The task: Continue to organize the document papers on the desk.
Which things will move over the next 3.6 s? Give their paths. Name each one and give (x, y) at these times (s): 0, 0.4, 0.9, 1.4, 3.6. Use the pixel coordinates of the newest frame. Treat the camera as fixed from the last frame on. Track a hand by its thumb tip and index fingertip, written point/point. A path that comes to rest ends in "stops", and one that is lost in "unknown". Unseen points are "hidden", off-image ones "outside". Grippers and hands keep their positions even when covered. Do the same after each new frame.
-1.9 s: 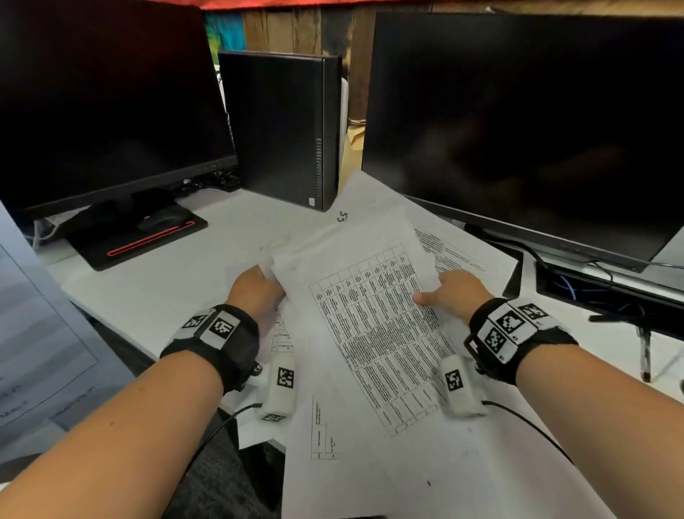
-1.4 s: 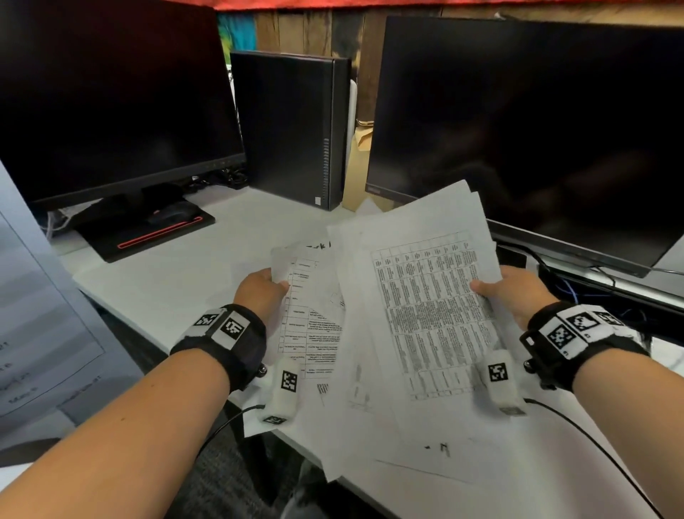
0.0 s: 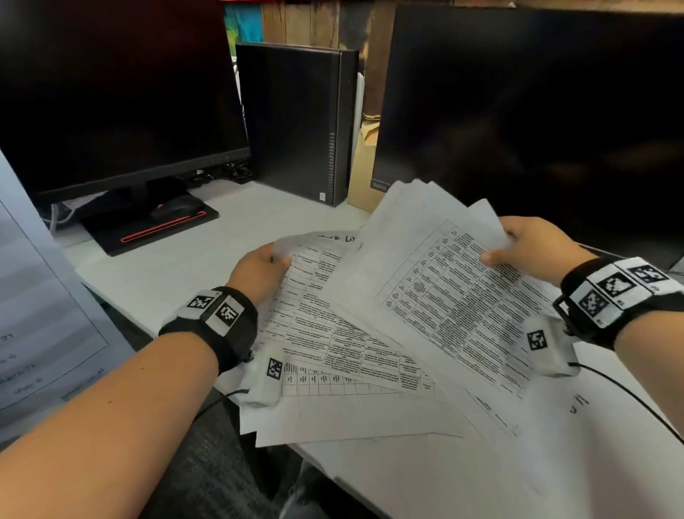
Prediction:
stack of printed white papers: (417, 316) (414, 321) (419, 306) (403, 314) (400, 347)
left hand: (288, 254)/(293, 253) (333, 247)/(346, 244) (307, 240)/(310, 245) (307, 262)/(322, 268) (294, 287)/(275, 288)
right hand: (479, 259)/(477, 239) (436, 276)/(434, 256) (458, 260)/(461, 260) (456, 297)/(450, 292) (460, 333)/(464, 334)

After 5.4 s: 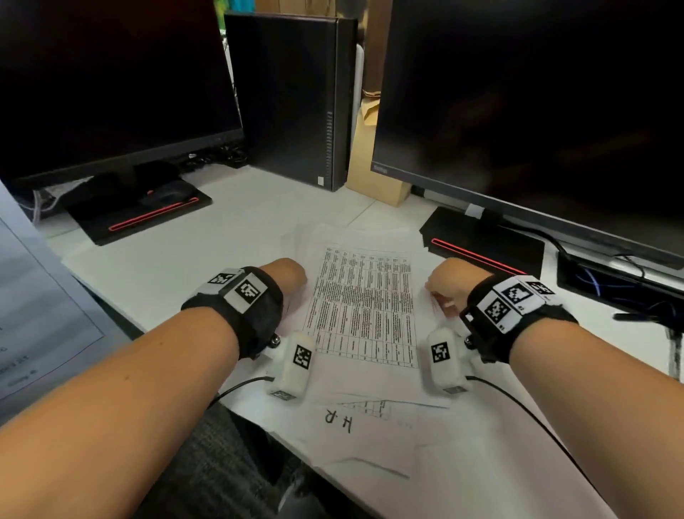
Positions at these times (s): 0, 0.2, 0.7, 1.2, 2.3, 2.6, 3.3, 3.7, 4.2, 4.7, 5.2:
stack of printed white papers: (363, 316) (357, 316) (387, 269) (552, 164) (507, 251) (500, 238) (539, 245) (543, 249) (537, 291) (489, 404) (492, 433)
right hand: (435, 289)/(434, 288) (424, 268)/(422, 272) (467, 248)/(457, 241) outside outside (665, 176)/outside (659, 244)/(653, 221) outside/(675, 207) (671, 256)/(649, 247) (582, 371)/(572, 380) (567, 392)/(559, 377)

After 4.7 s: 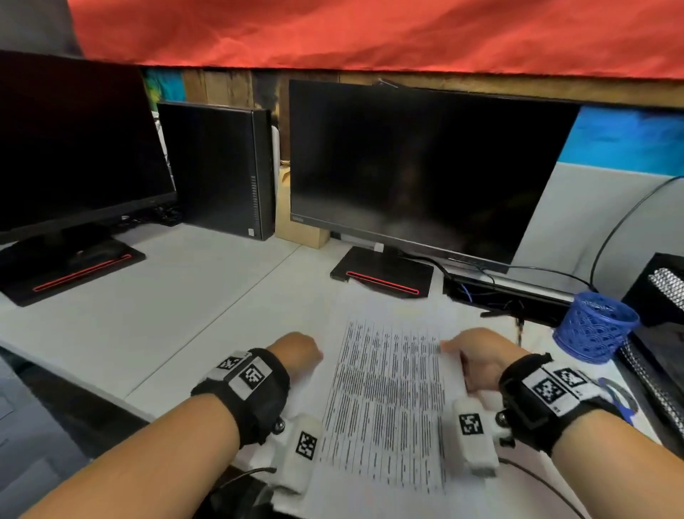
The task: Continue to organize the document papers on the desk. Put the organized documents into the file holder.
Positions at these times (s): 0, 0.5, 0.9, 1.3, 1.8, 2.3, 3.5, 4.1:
stack of printed white papers: (387, 391) (390, 413) (419, 261) (413, 277) (419, 280) (421, 262) (472, 343) hidden
left hand: (319, 352)/(313, 348) (324, 364)/(315, 366) (348, 255)/(347, 235) (348, 232)/(332, 208) (345, 254)/(350, 243) (353, 251)/(346, 233) (399, 357)/(410, 339) unknown
right hand: (448, 352)/(443, 361) (438, 369)/(437, 361) (491, 262)/(493, 240) (519, 163)/(542, 114) (529, 182)/(553, 157) (482, 278)/(483, 264) (546, 421)/(533, 384) unknown

